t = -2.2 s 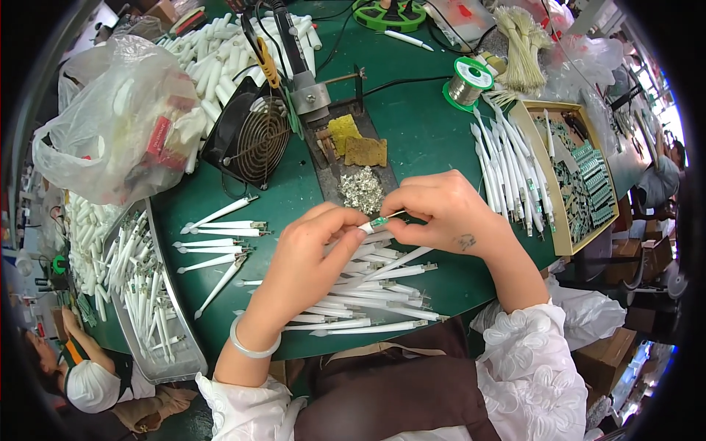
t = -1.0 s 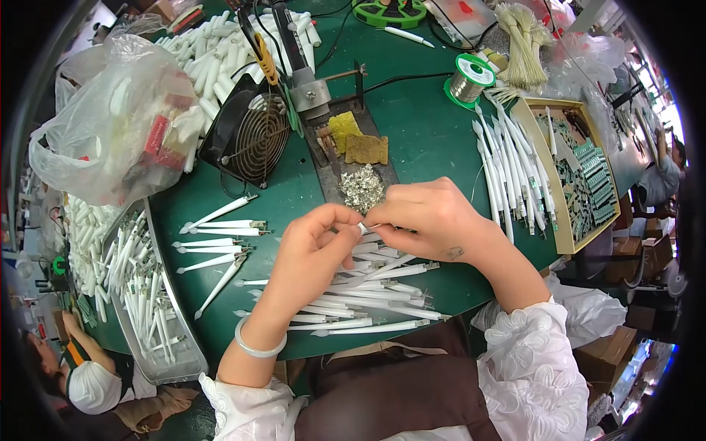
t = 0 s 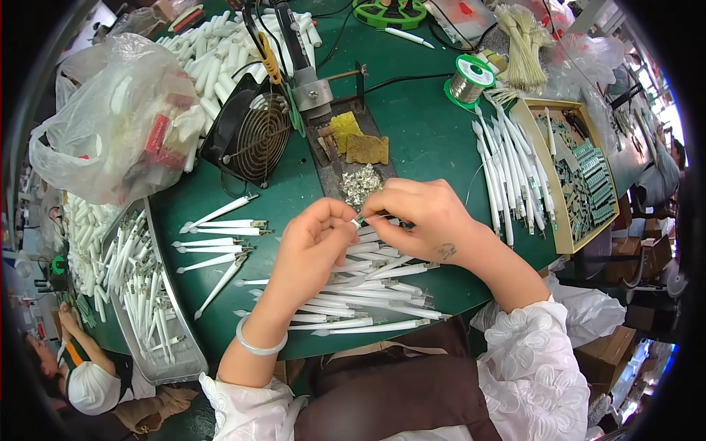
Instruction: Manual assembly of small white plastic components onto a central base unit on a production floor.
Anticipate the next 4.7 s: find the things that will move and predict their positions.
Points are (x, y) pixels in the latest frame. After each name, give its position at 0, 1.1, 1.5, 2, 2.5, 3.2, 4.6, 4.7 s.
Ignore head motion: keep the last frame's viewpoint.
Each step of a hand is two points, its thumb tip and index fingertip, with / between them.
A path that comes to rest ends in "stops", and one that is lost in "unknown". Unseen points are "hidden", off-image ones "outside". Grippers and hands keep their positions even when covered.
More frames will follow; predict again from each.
white LED candle stick with circuit board: (346, 227) (342, 210) (338, 196) (337, 196) (340, 198) (339, 196) (226, 276) (229, 280)
thin silver solder wire: (381, 217) (372, 197) (361, 190) (360, 188) (367, 187) (359, 187) (394, 231) (392, 226)
left hand: (351, 228)/(353, 222) (340, 210)/(345, 213) (335, 194)/(338, 199) (335, 191)/(338, 194) (337, 197)/(340, 201) (337, 194)/(337, 196) (230, 269)/(226, 265) (231, 272)/(226, 264)
right hand: (377, 219)/(373, 212) (371, 208)/(373, 200) (361, 195)/(366, 190) (359, 192)/(365, 187) (358, 194)/(363, 188) (356, 193)/(363, 190) (401, 246)/(401, 236) (396, 243)/(396, 235)

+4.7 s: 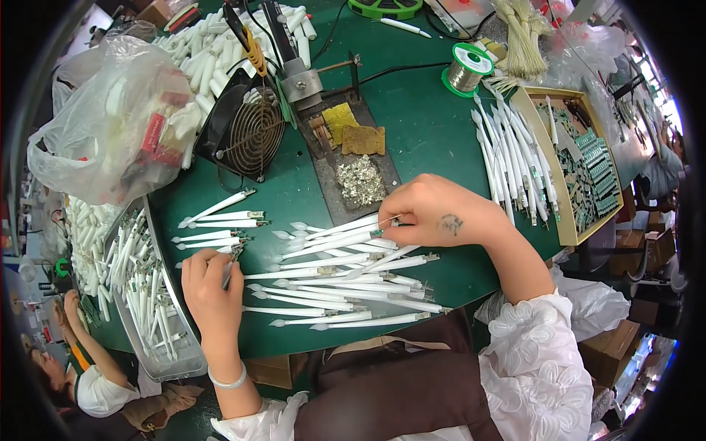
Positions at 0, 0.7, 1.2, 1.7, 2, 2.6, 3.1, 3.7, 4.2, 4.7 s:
white LED candle stick with circuit board: (340, 243) (327, 230) (334, 221) (335, 220) (332, 219) (336, 204) (335, 206) (326, 217) (333, 206) (329, 189)
thin silver solder wire: (389, 218) (370, 214) (362, 206) (359, 213) (358, 213) (362, 189) (364, 193) (364, 193) (360, 187) (354, 181)
left hand: (230, 268)/(224, 260) (343, 227)/(341, 218) (344, 222)/(342, 221) (345, 218)/(341, 220) (342, 216)/(340, 217) (337, 208)/(342, 211) (344, 211)/(343, 211) (340, 211)/(341, 210) (333, 205)/(338, 207) (328, 184)/(332, 187)
right hand: (394, 236)/(394, 227) (368, 220)/(365, 212) (362, 217)/(362, 208) (363, 211)/(361, 207) (363, 213)/(360, 207) (359, 200)/(361, 191) (363, 200)/(366, 196) (361, 203)/(368, 200) (359, 196)/(367, 194) (356, 186)/(361, 183)

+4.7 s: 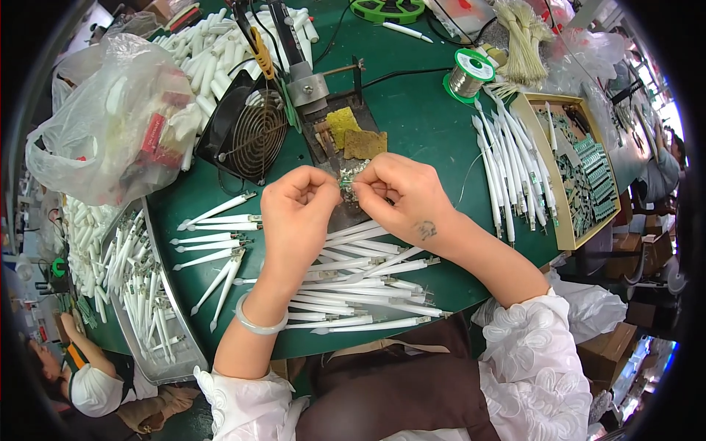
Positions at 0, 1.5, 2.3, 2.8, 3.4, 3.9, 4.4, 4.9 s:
white LED candle stick with circuit board: (335, 193) (340, 197) (339, 203) (338, 208) (330, 211) (327, 197) (324, 193) (319, 192)
thin silver solder wire: (359, 184) (362, 183) (358, 194) (358, 204) (371, 189) (362, 185) (357, 181) (357, 181)
left hand: (332, 187)/(337, 190) (336, 198)/(339, 196) (342, 203)/(345, 200) (343, 204)/(347, 204) (345, 208)/(342, 203) (341, 195)/(337, 191) (340, 189)/(335, 187) (331, 189)/(327, 185)
right hand: (360, 190)/(366, 187) (355, 192)/(362, 188) (364, 197)/(361, 191) (362, 209)/(359, 201) (370, 198)/(371, 187) (364, 191)/(368, 183) (358, 189)/(364, 181) (363, 187)/(368, 181)

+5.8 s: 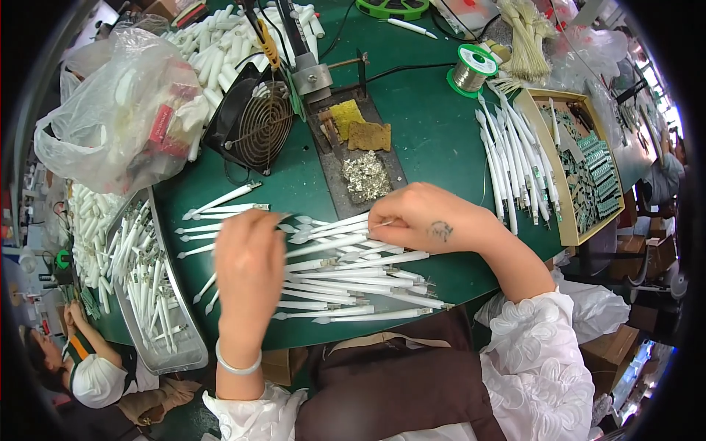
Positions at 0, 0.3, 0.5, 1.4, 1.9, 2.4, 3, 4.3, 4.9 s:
white LED candle stick with circuit board: (285, 207) (271, 217) stops
white LED candle stick with circuit board: (334, 230) (335, 227) (340, 222) (344, 217) (343, 217) (343, 216) (344, 203) (338, 182) (334, 182)
thin silver solder wire: (381, 225) (375, 200) (372, 192) (370, 206) (364, 213) (366, 213) (367, 196) (366, 176) (361, 174)
left hand: (281, 237)/(278, 224) (345, 229)/(344, 218) (348, 222)/(348, 220) (345, 214)/(349, 217) (348, 220)/(348, 222) (346, 219)/(348, 219) (343, 205)/(344, 208) (339, 182)/(338, 185) (335, 175)/(335, 179)
right hand: (380, 238)/(384, 230) (367, 213)/(375, 216) (368, 210)/(373, 204) (370, 211)/(369, 205) (371, 214)/(368, 209) (368, 216)/(368, 208) (364, 205)/(364, 191) (368, 181)/(376, 179) (363, 179)/(367, 177)

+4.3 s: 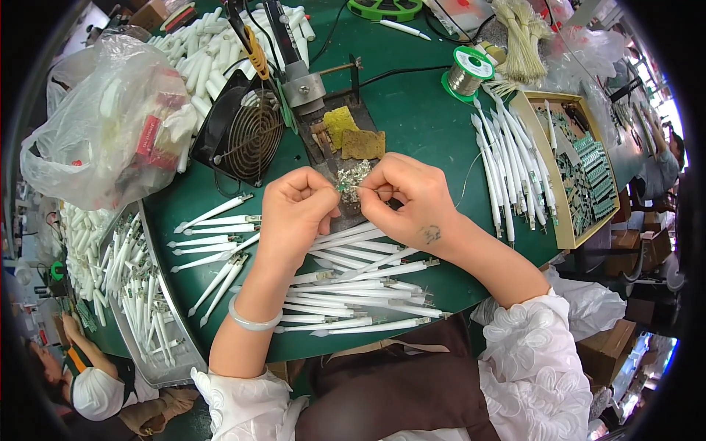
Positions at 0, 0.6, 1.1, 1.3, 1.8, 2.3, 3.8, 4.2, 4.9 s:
white LED candle stick with circuit board: (333, 195) (329, 195) (312, 212) (304, 222) (233, 270) (219, 283) stops
white LED candle stick with circuit board: (353, 238) (353, 238) (353, 238) (353, 238) (353, 238) (355, 238) (344, 230) (343, 228) (344, 214)
thin silver solder wire: (362, 187) (356, 185) (364, 182) (387, 178) (404, 210) (392, 206) (372, 217) (369, 220) (368, 200)
left hand: (333, 194)/(332, 197) (329, 186)/(329, 190) (319, 188)/(319, 191) (310, 199)/(310, 202) (239, 257)/(234, 249) (359, 245)/(359, 228) (352, 231)/(353, 226) (353, 226)/(353, 226) (344, 213)/(341, 218)
right hand: (364, 193)/(372, 191) (358, 191)/(363, 188) (365, 188)/(373, 188) (386, 190)/(394, 188) (414, 227)/(414, 220) (391, 226)/(394, 217) (377, 220)/(375, 213) (377, 222)/(375, 216) (368, 214)/(368, 201)

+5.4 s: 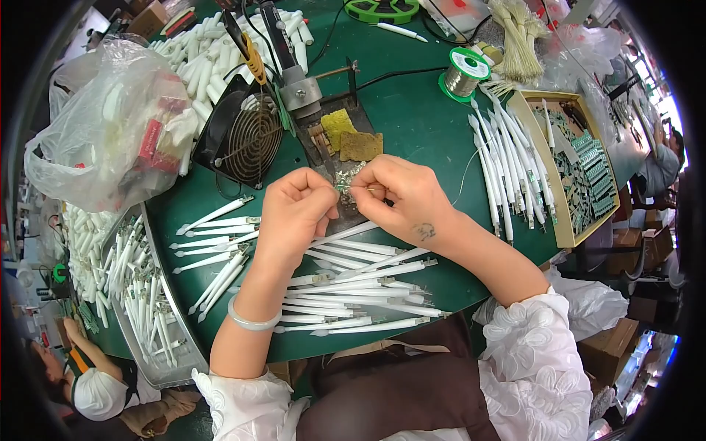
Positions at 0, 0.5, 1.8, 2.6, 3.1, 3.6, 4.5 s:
white LED candle stick with circuit board: (333, 195) (330, 197) (310, 211) (266, 252) (242, 277) stops
white LED candle stick with circuit board: (344, 233) (344, 233) (344, 233) (344, 233) (334, 237) (336, 237) (332, 204)
thin silver solder wire: (355, 186) (354, 186) (358, 185) (400, 213) (384, 223) (381, 213) (362, 196)
left hand: (331, 193)/(330, 198) (332, 189)/(329, 196) (317, 186)/(316, 193) (267, 251)/(258, 239) (352, 241)/(350, 231) (354, 235)/(355, 227) (330, 202)/(337, 203)
right hand: (359, 196)/(362, 189) (355, 193)/(358, 187) (360, 191)/(365, 186) (412, 215)/(420, 214) (386, 228)/(386, 223) (376, 223)/(377, 212) (360, 202)/(365, 197)

